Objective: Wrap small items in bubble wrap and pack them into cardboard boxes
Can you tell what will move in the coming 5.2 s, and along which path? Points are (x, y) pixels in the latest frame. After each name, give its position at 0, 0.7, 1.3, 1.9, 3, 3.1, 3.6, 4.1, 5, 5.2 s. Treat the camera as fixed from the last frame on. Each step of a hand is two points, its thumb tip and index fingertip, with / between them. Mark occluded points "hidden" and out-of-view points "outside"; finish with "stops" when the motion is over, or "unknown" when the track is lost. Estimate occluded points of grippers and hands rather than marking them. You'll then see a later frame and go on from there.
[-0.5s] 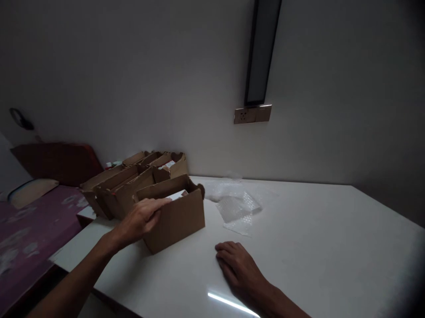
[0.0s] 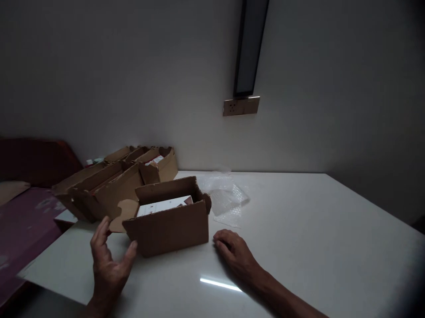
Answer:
open cardboard box with white carton inside: (169, 218) (188, 208) (190, 197) (190, 196) (193, 196) (194, 196) (199, 197) (201, 197) (201, 197) (208, 198)
clear bubble wrap sheet: (228, 202) (228, 202) (228, 202) (243, 196) (239, 203) (239, 203) (248, 201) (274, 195) (296, 253) (300, 249)
left hand: (135, 238)/(108, 219) (173, 228)/(164, 215) (176, 214)/(171, 206) (174, 214)/(170, 207) (175, 213)/(173, 205) (177, 213)/(174, 204) (182, 215)/(178, 204) (183, 215)/(179, 204) (183, 217)/(179, 207) (184, 218)/(183, 206)
right hand: (219, 242)/(214, 245) (226, 206)/(222, 206) (226, 207)/(218, 203) (234, 201)/(231, 199) (246, 204)/(241, 200) (246, 204)/(241, 199) (252, 192)/(247, 191) (279, 170)/(279, 175) (299, 251)/(293, 241) (257, 242)/(252, 225)

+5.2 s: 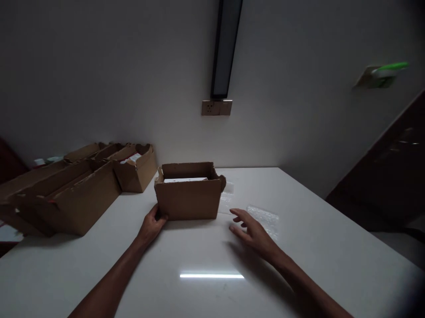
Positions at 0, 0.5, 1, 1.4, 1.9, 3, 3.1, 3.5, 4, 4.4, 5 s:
open cardboard box with white carton inside: (189, 192) (196, 192) (198, 196) (201, 204) (199, 200) (191, 190) stops
clear bubble wrap sheet: (264, 223) (264, 223) (264, 223) (264, 223) (264, 223) (264, 223) (264, 223) (264, 223) (279, 235) (279, 239) (286, 286)
left hand: (167, 214)/(165, 203) (169, 211)/(170, 203) (168, 216)/(172, 211) (165, 227)/(166, 225) (168, 225)/(166, 226) (169, 219)/(163, 213) (169, 219)/(163, 212) (167, 217)/(166, 211) (162, 219)/(163, 215) (170, 226)/(171, 224) (248, 281)/(257, 267)
right hand: (233, 225)/(229, 211) (222, 217)/(219, 208) (225, 224)/(222, 215) (227, 228)/(226, 229) (225, 224)/(224, 226) (223, 247)/(218, 215) (223, 247)/(216, 217) (238, 235)/(232, 227) (274, 255)/(264, 240) (289, 241)/(282, 238) (321, 248)/(308, 239)

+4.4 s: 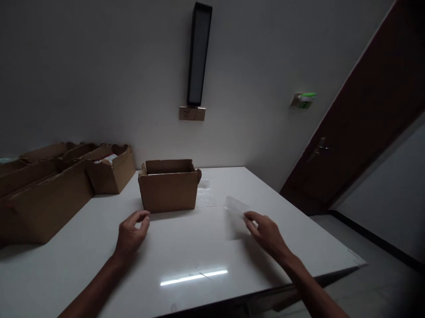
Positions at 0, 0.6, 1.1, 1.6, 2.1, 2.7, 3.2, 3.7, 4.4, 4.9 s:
clear bubble wrap sheet: (238, 216) (232, 236) (240, 204) (238, 209) stops
clear bubble wrap sheet: (207, 193) (207, 193) (207, 193) (206, 192) (210, 224) (208, 229) (208, 231) (209, 241) (209, 243) (207, 250)
left hand: (148, 217)/(149, 215) (214, 250)/(221, 239) (202, 229)/(205, 224) (199, 227)/(202, 223) (197, 257)/(201, 222) (193, 247)/(194, 226) (196, 267)/(203, 246) (197, 255)/(201, 241) (195, 255)/(200, 241) (194, 259)/(200, 244)
right hand: (246, 218)/(241, 217) (257, 211)/(252, 208) (242, 183)/(236, 179) (211, 200)/(210, 203) (229, 242)/(223, 244) (227, 263)/(218, 254) (219, 262)/(209, 257) (223, 270)/(216, 259) (220, 271)/(214, 255) (222, 266)/(216, 252)

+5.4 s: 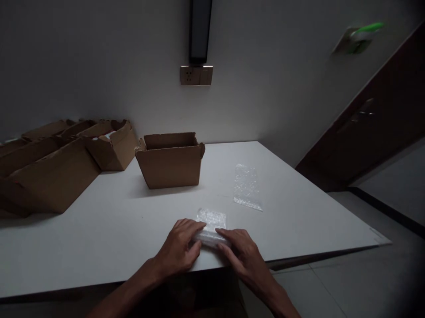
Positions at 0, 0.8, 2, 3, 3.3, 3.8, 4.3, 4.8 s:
open cardboard box with white carton inside: (170, 163) (170, 163) (170, 163) (170, 163) (172, 160) (179, 197) (174, 199) (170, 199)
clear bubble wrap sheet: (211, 231) (210, 231) (209, 232) (217, 222) (217, 221) (237, 220) (241, 218) (246, 217)
left hand: (197, 242)/(208, 227) (198, 226)/(201, 216) (200, 238)/(204, 211) (159, 156)/(163, 142) (158, 156)/(162, 154) (144, 200)/(151, 200) (144, 196)/(148, 191) (141, 207)/(147, 207)
right hand: (221, 243)/(215, 231) (223, 238)/(220, 224) (218, 232)/(217, 223) (225, 222)/(225, 220) (225, 222)/(225, 220) (244, 218)/(244, 214) unknown

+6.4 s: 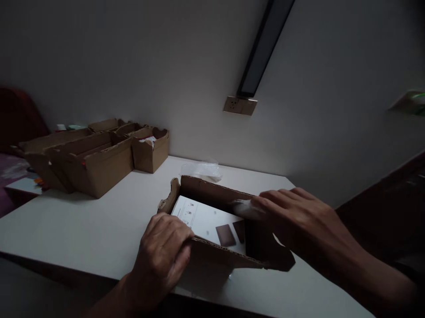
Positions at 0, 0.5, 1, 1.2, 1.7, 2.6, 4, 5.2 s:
open cardboard box with white carton inside: (218, 233) (214, 227) (215, 229) (215, 229) (214, 228) (215, 226) (216, 226) (213, 222)
clear bubble wrap sheet: (250, 210) (221, 208) (226, 209) (224, 209) (223, 207) (216, 202) (220, 197) (220, 197)
left hand: (184, 236)/(195, 239) (188, 233)/(198, 237) (188, 232)/(198, 234) (189, 228)/(197, 231) (190, 227)/(198, 230) (191, 225)/(199, 226) stops
right hand: (264, 208)/(255, 213) (224, 204)/(220, 206) (234, 206)/(229, 210) (234, 206)/(227, 210) (230, 206)/(228, 210) (226, 200)/(221, 205) (254, 195)/(246, 196) (250, 226)/(244, 217)

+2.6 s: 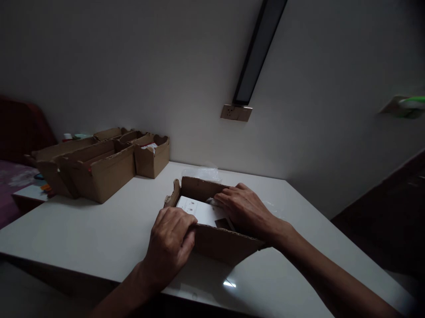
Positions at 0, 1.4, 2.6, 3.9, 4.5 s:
left hand: (190, 224)/(198, 225) (190, 223)/(198, 223) (189, 225)/(198, 224) (177, 223)/(164, 199) (176, 234)/(172, 215)
right hand: (224, 201)/(220, 206) (249, 196)/(242, 197) (247, 226)/(242, 219) (236, 235)/(231, 239) (234, 239)/(232, 243)

